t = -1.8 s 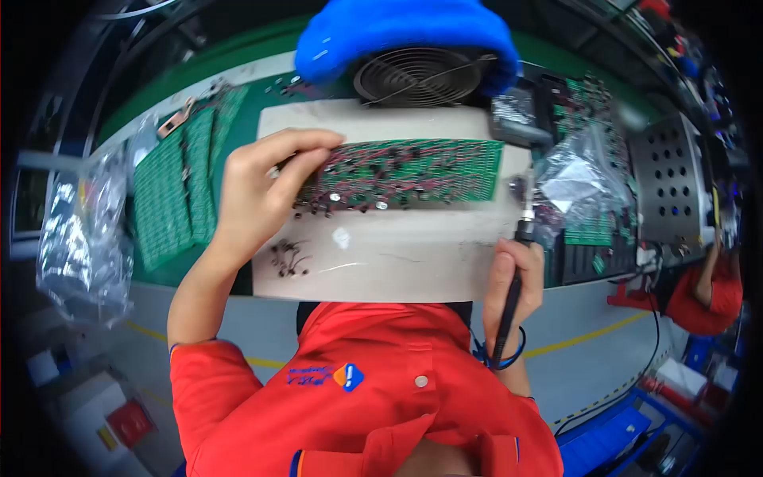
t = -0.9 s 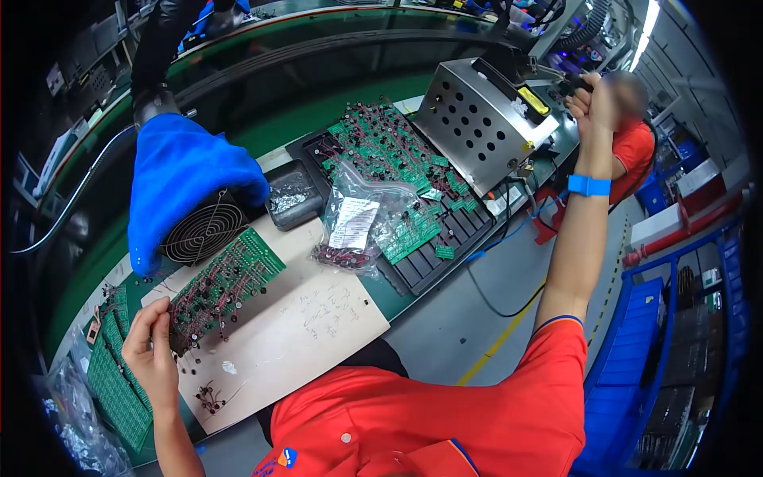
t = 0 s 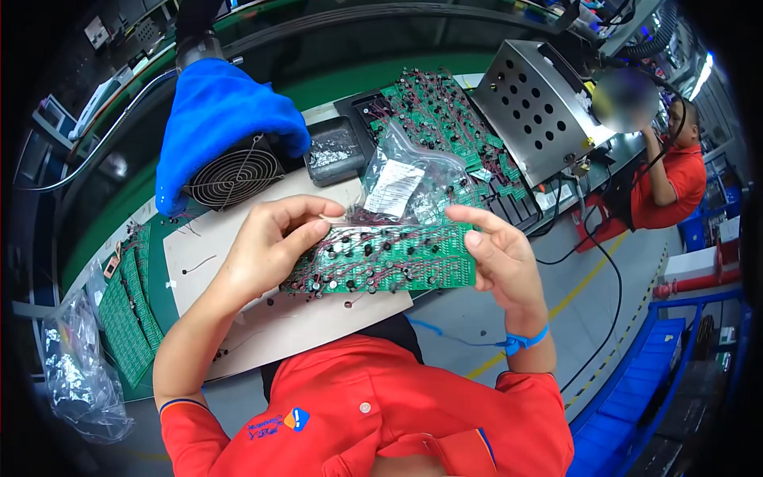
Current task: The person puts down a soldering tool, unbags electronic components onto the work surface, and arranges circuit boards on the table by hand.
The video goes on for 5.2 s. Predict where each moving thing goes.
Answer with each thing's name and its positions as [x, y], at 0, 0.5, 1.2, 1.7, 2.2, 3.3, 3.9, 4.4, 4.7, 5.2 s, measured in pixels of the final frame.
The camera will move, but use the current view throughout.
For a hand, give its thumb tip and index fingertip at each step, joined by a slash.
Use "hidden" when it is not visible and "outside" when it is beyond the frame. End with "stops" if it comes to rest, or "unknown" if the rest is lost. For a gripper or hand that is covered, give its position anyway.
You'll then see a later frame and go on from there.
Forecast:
long green circuit board with soldered wires: [379, 258] [454, 279] [521, 177] [447, 159] [441, 154] stops
small clear zip bag with white label: [399, 185] [399, 185] [370, 161] [327, 221] [337, 249] [341, 250] [339, 257] [343, 248] [340, 235] [332, 237]
bunch of black components with red wires: [372, 217] [372, 217] [381, 202] [342, 248] [345, 263] [354, 259] [354, 260] [341, 277] [322, 282] [290, 290]
left hand: [326, 226]/[332, 214] [373, 219]/[372, 168] [323, 135]/[325, 139] [286, 188]/[287, 191] [316, 232]/[312, 232] [314, 239]/[294, 232] [320, 261]/[297, 249] [291, 216]/[290, 209] [280, 278]/[279, 238] [205, 338]/[173, 293]
right hand: [476, 232]/[454, 215] [541, 263]/[528, 246] [564, 246]/[562, 223] [483, 203]/[488, 188] [473, 203]/[488, 191] [595, 324]/[599, 351] [433, 285]/[438, 268] [367, 235]/[377, 232] [358, 211]/[370, 206] [340, 225]/[351, 229]

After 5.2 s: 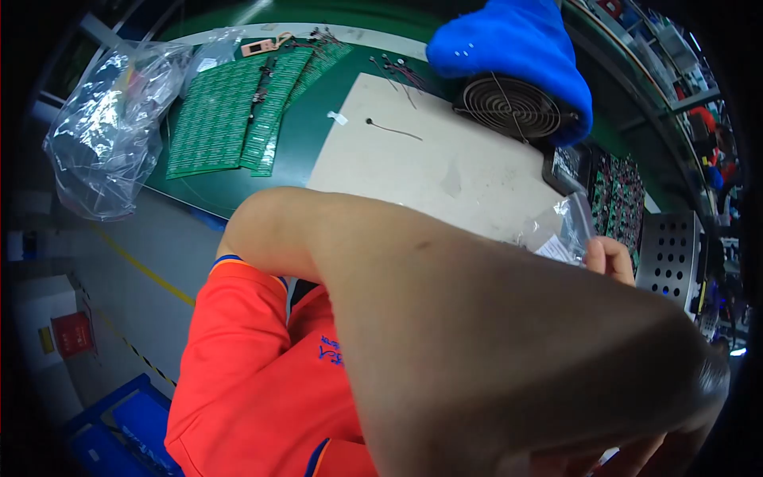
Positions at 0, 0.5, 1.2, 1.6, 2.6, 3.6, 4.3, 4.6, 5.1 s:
small clear zip bag with white label: [558, 236] [503, 238] [540, 269] [553, 264] [550, 274] [541, 264] [547, 262] [533, 263] [533, 261]
bunch of black components with red wires: [514, 242] [476, 222] [549, 237] [559, 251] [559, 248] [539, 229] [540, 228] [534, 222] [529, 222]
small green circuit board piece with wires: [592, 318] [592, 318] [592, 318] [592, 318] hidden [567, 287] [560, 284] stops
left hand: [579, 272]/[610, 217] [513, 351]/[548, 291] [527, 306]/[543, 264] [529, 297]/[535, 284] [544, 279]/[545, 278] [528, 304]/[538, 285] [539, 287]/[542, 278] [534, 269]/[533, 266] [532, 275]/[526, 272]
right hand: [595, 245]/[593, 253] [537, 254]/[534, 254] [533, 291]/[533, 293] [550, 298]/[547, 299] [606, 323]/[611, 325] [594, 290]/[583, 294] [587, 285]/[575, 290] stops

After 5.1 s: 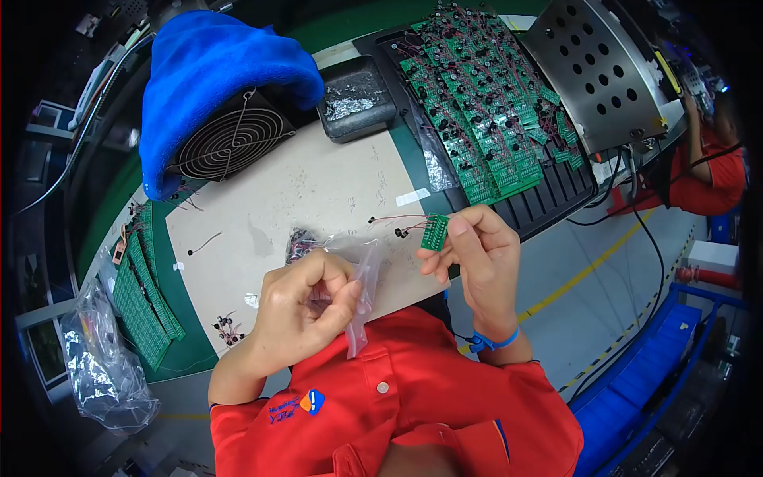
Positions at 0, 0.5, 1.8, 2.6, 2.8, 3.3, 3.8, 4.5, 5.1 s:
small clear zip bag with white label: [343, 272] [341, 284] [325, 294] [255, 326] [252, 326] [256, 331] [238, 340] [225, 331] [270, 264]
bunch of black components with red wires: [300, 244] hidden [284, 285] [230, 318] [229, 314] [235, 317] [215, 329] [196, 317] [247, 249]
small green circuit board piece with wires: [435, 233] [472, 234] hidden hidden hidden hidden hidden hidden hidden
left hand: [357, 285]/[340, 292] [330, 309]/[326, 298] unknown
right hand: [458, 216]/[446, 231] [501, 216]/[488, 226] [364, 308]/[379, 323] [276, 354]/[285, 353] [284, 364]/[294, 359] [288, 369]/[300, 367] [270, 385]/[270, 392] [261, 366]/[225, 336] [280, 311]/[287, 262]

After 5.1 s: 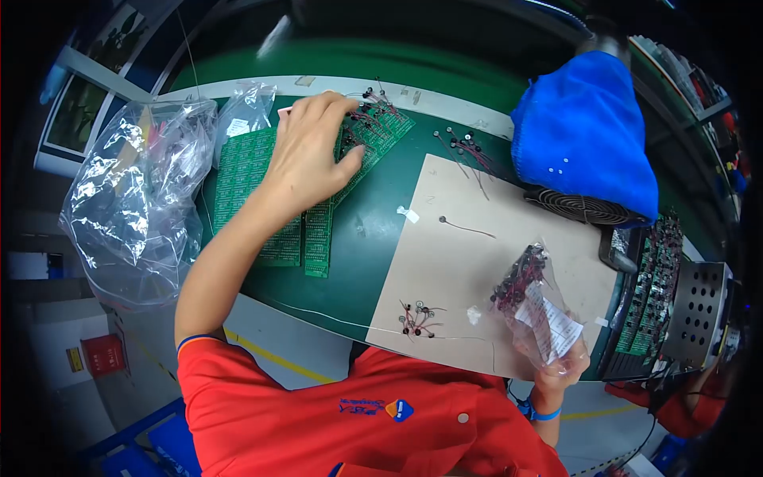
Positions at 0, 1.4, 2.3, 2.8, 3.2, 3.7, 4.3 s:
small clear zip bag with white label: [542, 312] [523, 300] [514, 279] [518, 268] [498, 280] [444, 275] [453, 292]
bunch of black components with red wires: [520, 279] [507, 290] [500, 280] [496, 271] [472, 265] [400, 241] [421, 268]
narrow green circuit board strip: [318, 221] [360, 187] [294, 204] stops
left hand: [354, 151]/[351, 103] [358, 226]/[380, 220] [331, 265]/[371, 247] [431, 307]/[457, 260] [447, 257]/[454, 254] [392, 270]/[385, 270] [414, 304]/[413, 302]
right hand: [534, 354]/[552, 319] [526, 323]/[537, 295] [497, 299]/[515, 256] [509, 294]/[521, 259] [491, 308]/[498, 277] [501, 317]/[486, 276] [478, 308]/[474, 272]

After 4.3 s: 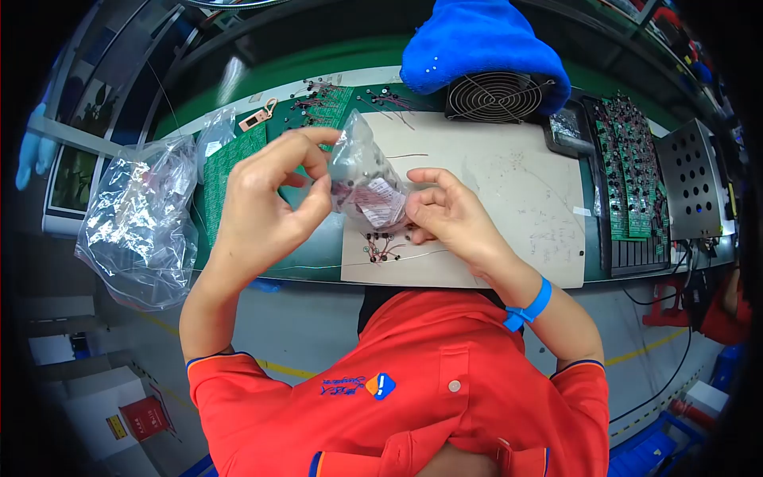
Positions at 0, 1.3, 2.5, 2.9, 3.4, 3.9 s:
small clear zip bag with white label: [370, 181] [393, 87] [459, 139] [572, 203] [579, 222] [558, 221]
bunch of black components with red wires: [364, 194] [386, 202] stops
left hand: [315, 174]/[311, 170] [389, 149]/[387, 135] [434, 91]/[446, 84] [563, 152]/[572, 154] [576, 184]/[583, 188] [556, 187]/[565, 186]
right hand: [413, 203]/[409, 182] [497, 35]/[466, 23] [526, 215]/[530, 207] [634, 270]/[653, 277] [648, 276]/[640, 283] [665, 256]/[661, 245]

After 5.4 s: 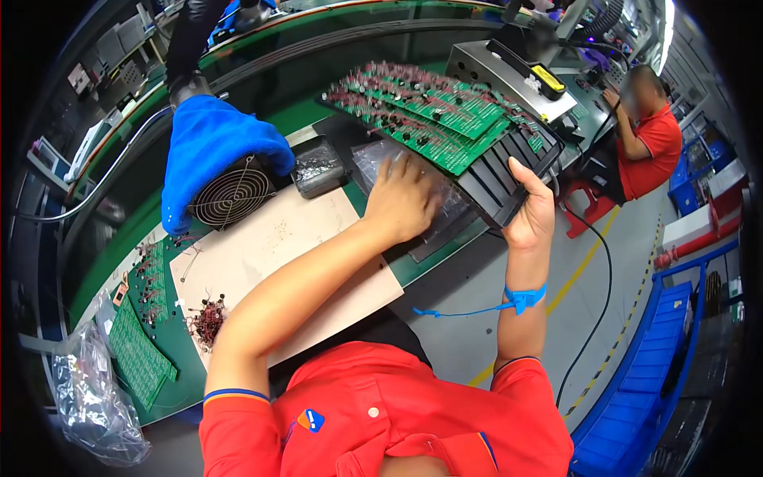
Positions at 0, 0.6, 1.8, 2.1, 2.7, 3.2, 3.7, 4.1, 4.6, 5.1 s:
long green circuit board with soldered wires: [423, 105] [407, 142] stops
small clear zip bag with white label: [411, 191] [372, 179] hidden hidden hidden hidden hidden hidden hidden hidden
black ribbed tray of circuit boards: [444, 134] [418, 161] stops
narrow green circuit board strip: [148, 340] [148, 340] [148, 340] [148, 340] [143, 349] [176, 341] stops
large green circuit board panel: [138, 354] [138, 354] [138, 354] [138, 354] [138, 354] [138, 354] [139, 355] [136, 352] [169, 327] [164, 330]
left hand: [424, 196]/[425, 164] [408, 234]/[412, 201] [65, 350]/[30, 301] unknown
right hand: [512, 165]/[502, 143] [470, 199]/[463, 184] [335, 278]/[323, 260] [316, 298]/[302, 287] [316, 297]/[306, 287] [319, 298]/[306, 289] [317, 296]/[305, 289] [308, 301]/[293, 285] [168, 294]/[176, 278] [156, 309]/[164, 290]

